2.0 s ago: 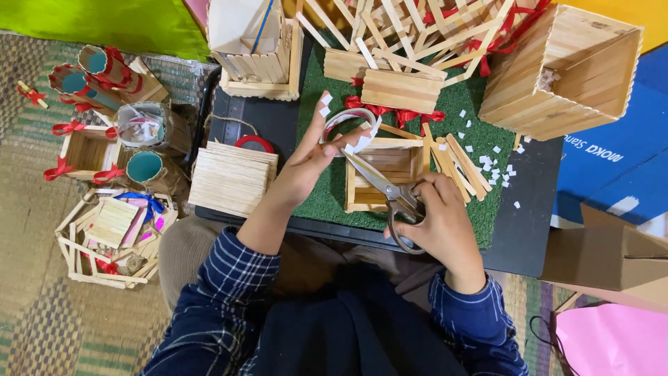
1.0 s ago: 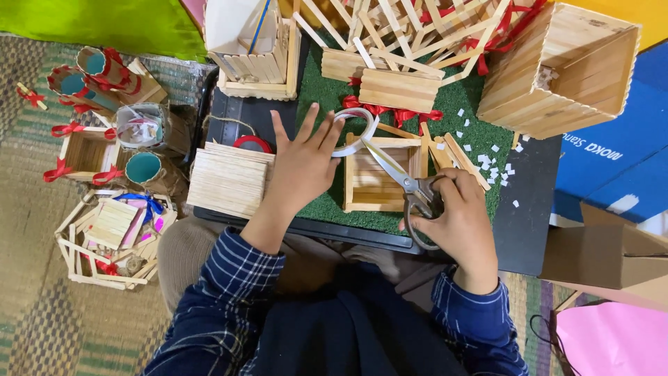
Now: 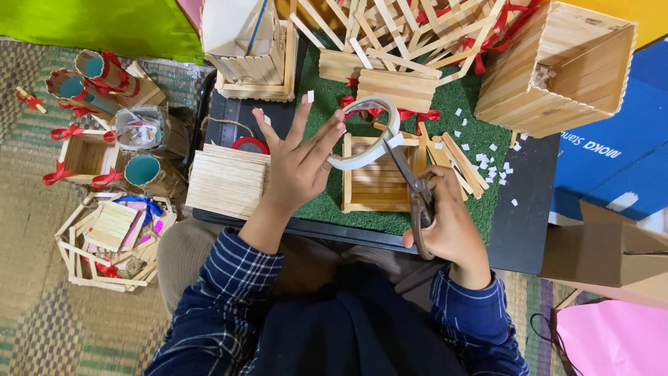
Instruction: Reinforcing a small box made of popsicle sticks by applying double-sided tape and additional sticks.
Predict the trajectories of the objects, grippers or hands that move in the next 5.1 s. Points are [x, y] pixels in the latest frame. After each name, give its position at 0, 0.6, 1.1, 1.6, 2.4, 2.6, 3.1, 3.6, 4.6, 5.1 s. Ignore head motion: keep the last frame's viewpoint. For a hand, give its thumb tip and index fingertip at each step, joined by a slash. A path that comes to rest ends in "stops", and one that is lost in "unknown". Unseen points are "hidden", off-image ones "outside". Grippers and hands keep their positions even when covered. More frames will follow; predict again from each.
metal scissors with dark handles: [415, 189] [444, 178] [394, 192] [381, 198] [380, 197] [405, 183] [433, 185] [413, 188] [424, 175] [445, 175]
roll of white double-sided tape: [363, 133] [353, 119] [344, 127] [345, 128] [342, 127] [345, 127] [343, 111] [357, 131] [349, 122] [343, 143]
left hand: [333, 146]/[348, 122] [322, 135]/[342, 109] [304, 138]/[286, 80] [343, 157]/[317, 90] [302, 129]/[243, 75] [322, 157]/[346, 115] [320, 133]/[327, 103] [335, 151]/[343, 123] [329, 136]/[346, 109] [340, 173]/[332, 101]
right hand: [393, 251]/[416, 197] [414, 224]/[442, 187] [384, 223]/[410, 196] [383, 231]/[401, 198] [384, 232]/[398, 197] [409, 209]/[424, 187] [396, 241]/[427, 176] [389, 255]/[415, 191] [403, 206]/[433, 188] [424, 188]/[450, 182]

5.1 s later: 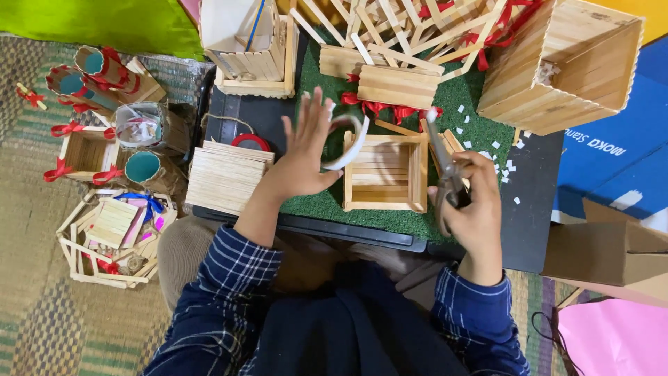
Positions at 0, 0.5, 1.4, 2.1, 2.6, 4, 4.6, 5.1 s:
metal scissors with dark handles: [446, 172] [384, 194] [379, 205] [425, 179] [430, 195] [425, 196] [456, 178] [420, 180]
roll of white double-sided tape: [342, 141] [338, 151] [336, 147] [336, 143] [357, 131] [361, 129] [351, 122] [349, 131]
left hand: [340, 171]/[331, 98] [328, 155]/[306, 85] [336, 161]/[344, 128] [341, 166]/[331, 162] [339, 153]/[337, 128] [343, 148]/[350, 126] [333, 137]/[341, 114] [351, 177]/[327, 99]
right hand: [424, 186]/[450, 180] [392, 216]/[405, 194] [380, 233]/[401, 205] [396, 211]/[445, 184] [407, 238]/[425, 191] [430, 251]/[417, 205] [457, 227]/[438, 198] [401, 218]/[442, 189]

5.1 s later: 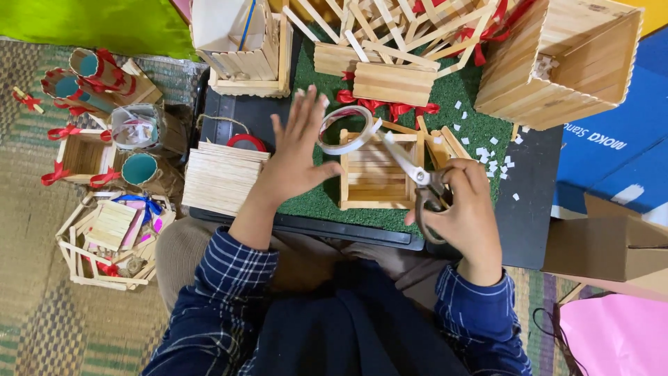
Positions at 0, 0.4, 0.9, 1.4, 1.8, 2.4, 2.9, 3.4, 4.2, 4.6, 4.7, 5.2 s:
metal scissors with dark handles: [420, 178] [389, 193] [382, 197] [381, 201] [385, 200] [386, 198] [426, 166] [495, 162] [484, 162] [482, 169] stops
roll of white double-sided tape: [347, 129] [347, 129] [347, 129] [347, 129] [347, 129] [347, 129] [348, 126] [350, 127] [352, 123] [306, 109] [306, 112] [308, 117]
wooden popsicle stick: [399, 127] [399, 127] [399, 127] [399, 127] [399, 127] [399, 127] [399, 127] [399, 127] [399, 127] [399, 127] [399, 128] [414, 125]
left hand: [349, 175]/[325, 95] [319, 145]/[331, 95] [339, 163]/[344, 114] [334, 170]/[352, 121] [339, 167]/[344, 118] [341, 162]/[334, 125] [319, 144]/[286, 91] [326, 139]/[283, 89] [326, 143]/[352, 105] [306, 132]/[318, 90] [309, 138]/[317, 92] [316, 131]/[309, 86]
right hand: [401, 216]/[442, 186] [393, 217]/[412, 195] [387, 217]/[407, 196] [386, 227]/[405, 200] [386, 233]/[407, 202] [381, 230]/[409, 202] [420, 192]/[449, 177] [485, 183]/[514, 170] [479, 160]/[492, 148] [433, 144]/[434, 137] [441, 144]/[442, 138] [440, 142]/[441, 137]

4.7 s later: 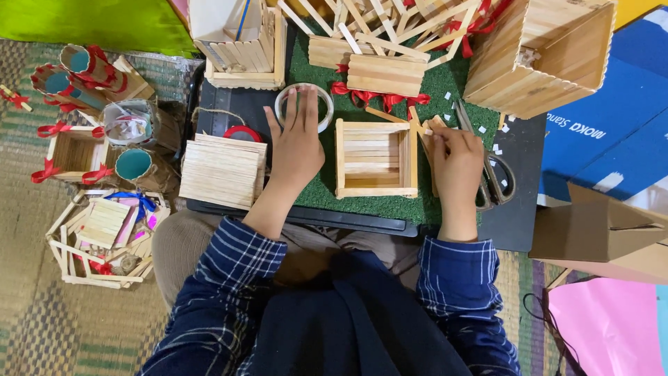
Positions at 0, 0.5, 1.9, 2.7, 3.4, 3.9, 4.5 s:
wooden popsicle stick: [397, 119] [411, 116] [352, 136] [338, 139] [401, 142] [343, 151] [342, 155]
left hand: [307, 134]/[315, 88] [314, 126]/[308, 82] [354, 152]/[369, 111] [351, 151]/[364, 113] [314, 156]/[286, 93] [354, 168]/[332, 115] [355, 171]/[338, 119]
right hand: [435, 138]/[436, 132] [434, 135]/[435, 131] [387, 159]/[387, 163] [429, 162]/[429, 150] [452, 158]/[493, 142] [385, 171]/[401, 157] [385, 175]/[383, 177]

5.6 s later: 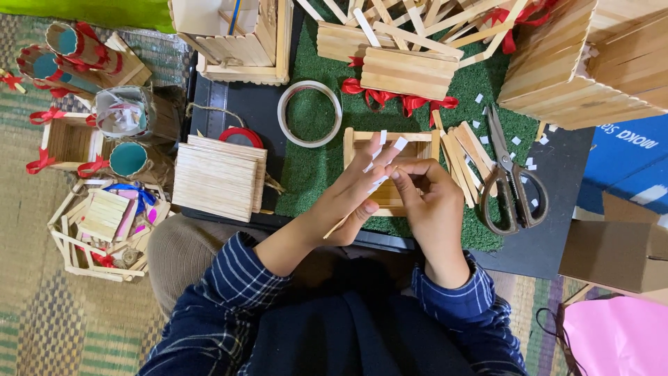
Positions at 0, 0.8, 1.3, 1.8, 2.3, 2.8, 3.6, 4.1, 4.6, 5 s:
wooden popsicle stick: [358, 206] [337, 162] [342, 154] [352, 148] [351, 162] [347, 156] [341, 150] [343, 153] [341, 152] [337, 151]
left hand: [379, 201]/[390, 165] [341, 148]/[327, 90] [358, 141]/[335, 82] [362, 138]/[348, 83] [367, 148]/[349, 89] [363, 141]/[357, 89] [357, 137]/[352, 93] [359, 139]/[358, 104] [358, 140]/[361, 107] [352, 134]/[366, 119]
right hand: [395, 174]/[401, 172] [392, 167]/[391, 156] [397, 152]/[393, 145] [411, 154]/[403, 138] [412, 157]/[404, 144] [408, 156]/[396, 152] [398, 161]/[386, 158] [393, 172]/[383, 171] [391, 172]/[387, 171] [386, 171]/[384, 171]

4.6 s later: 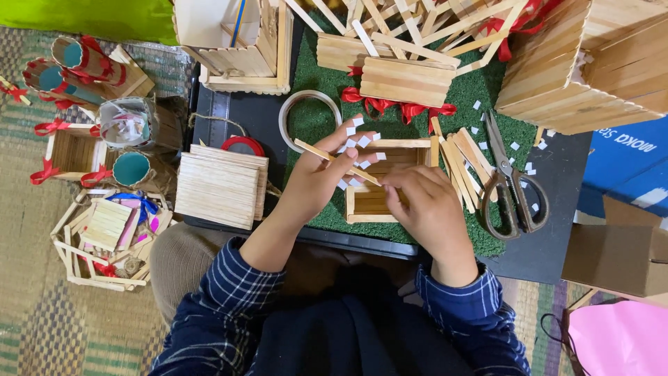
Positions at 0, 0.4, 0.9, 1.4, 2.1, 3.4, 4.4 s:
wooden popsicle stick: [338, 163] [335, 162] [335, 162] [339, 163] [338, 164] [340, 173] [346, 176]

